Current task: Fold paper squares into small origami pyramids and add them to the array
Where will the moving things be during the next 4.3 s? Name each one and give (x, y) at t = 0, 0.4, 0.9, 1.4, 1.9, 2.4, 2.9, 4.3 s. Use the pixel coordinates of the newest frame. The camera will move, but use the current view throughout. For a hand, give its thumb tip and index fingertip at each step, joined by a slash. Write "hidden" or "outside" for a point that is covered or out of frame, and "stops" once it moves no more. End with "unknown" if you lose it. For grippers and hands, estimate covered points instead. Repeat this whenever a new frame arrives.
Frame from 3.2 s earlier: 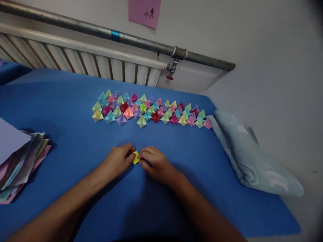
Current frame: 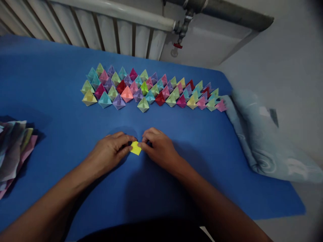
left hand: (131, 145)/(137, 142) (130, 146)/(136, 142) (134, 144)/(132, 150) (131, 143)/(130, 149) (131, 144)/(129, 150) (131, 155)/(136, 150) (123, 167)/(132, 153) (122, 167)/(131, 156)
right hand: (140, 143)/(143, 145) (144, 146)/(139, 146) (141, 145)/(139, 148) (141, 143)/(140, 148) (138, 146)/(141, 147) (136, 145)/(141, 146) (136, 146)/(141, 147) (134, 148)/(138, 145)

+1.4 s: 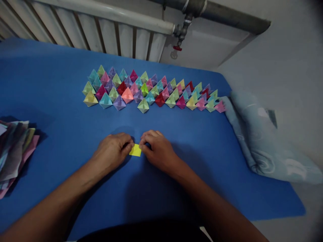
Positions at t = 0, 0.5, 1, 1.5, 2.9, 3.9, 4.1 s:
left hand: (132, 143)/(130, 149) (131, 144)/(129, 150) (132, 155)/(136, 150) (124, 167)/(132, 153) (123, 167)/(131, 156) (129, 149)/(134, 147) (129, 156)/(133, 152)
right hand: (142, 143)/(141, 148) (138, 146)/(141, 147) (136, 145)/(141, 146) (136, 146)/(142, 147) (134, 148)/(138, 145) (148, 143)/(150, 139) (156, 140)/(156, 136)

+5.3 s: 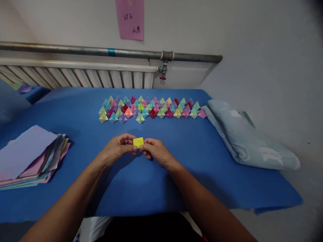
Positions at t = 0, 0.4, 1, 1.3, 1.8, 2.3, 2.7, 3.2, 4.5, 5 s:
left hand: (139, 148)/(136, 141) (138, 144)/(138, 143) (137, 150)/(140, 151) (138, 151)/(140, 152) (139, 150)/(140, 151) (139, 147)/(137, 152) (139, 146)/(137, 150) (138, 146)/(135, 151) (136, 153)/(141, 150) (132, 155)/(139, 151)

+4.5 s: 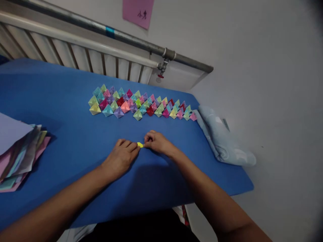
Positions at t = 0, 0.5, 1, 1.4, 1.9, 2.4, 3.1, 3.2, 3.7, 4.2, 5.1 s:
left hand: (135, 151)/(140, 148) (132, 153)/(138, 149) (131, 153)/(136, 150) (130, 152)/(135, 153) (131, 152)/(135, 152) (131, 152)/(134, 152) (130, 152)/(136, 151) (130, 152)/(136, 150) (125, 146)/(133, 143) (140, 146)/(139, 145) (140, 137)/(140, 140)
right hand: (145, 145)/(145, 143) (139, 145)/(139, 142) (137, 146)/(139, 142) (138, 146)/(138, 143) (137, 146)/(139, 143) (140, 146)/(138, 142) (141, 146)/(140, 142) (141, 146)/(141, 142) (146, 135)/(147, 133) (148, 136)/(149, 134) (145, 139)/(144, 140)

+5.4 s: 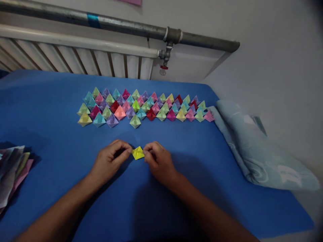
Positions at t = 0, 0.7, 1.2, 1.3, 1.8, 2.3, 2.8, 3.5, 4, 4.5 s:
yellow origami paper: (138, 153) (134, 151) (131, 151) (134, 154) (135, 158) (135, 161) (134, 163) (130, 158) (127, 150) (135, 150)
left hand: (131, 149)/(131, 151) (135, 151)/(133, 145) (127, 151)/(129, 139) (129, 153)/(133, 140) (129, 154)/(136, 144) (135, 155)/(136, 156) (134, 157)/(135, 157) (129, 151)/(129, 152) (129, 148)/(126, 148) (138, 155)/(134, 153)
right hand: (145, 151)/(144, 154) (142, 158)/(138, 160) (139, 156)/(138, 154) (140, 152)/(140, 150) (139, 153)/(135, 159) (139, 153)/(136, 158) (138, 155)/(135, 160) (139, 151)/(138, 150) (134, 160)/(136, 152) (139, 154)/(138, 147)

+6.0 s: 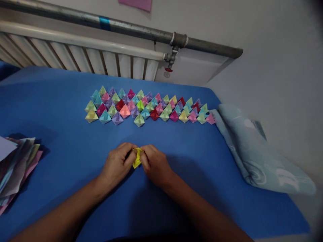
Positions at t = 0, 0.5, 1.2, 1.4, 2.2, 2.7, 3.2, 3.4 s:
left hand: (135, 150)/(138, 153) (137, 151)/(139, 155) (137, 151)/(138, 156) (137, 150)/(138, 155) (131, 150)/(134, 151) (133, 159)/(138, 162) unknown
right hand: (142, 152)/(139, 157) (140, 153)/(140, 160) (142, 152)/(141, 157) (142, 151)/(141, 157) (153, 153)/(148, 155) (150, 161)/(144, 162) stops

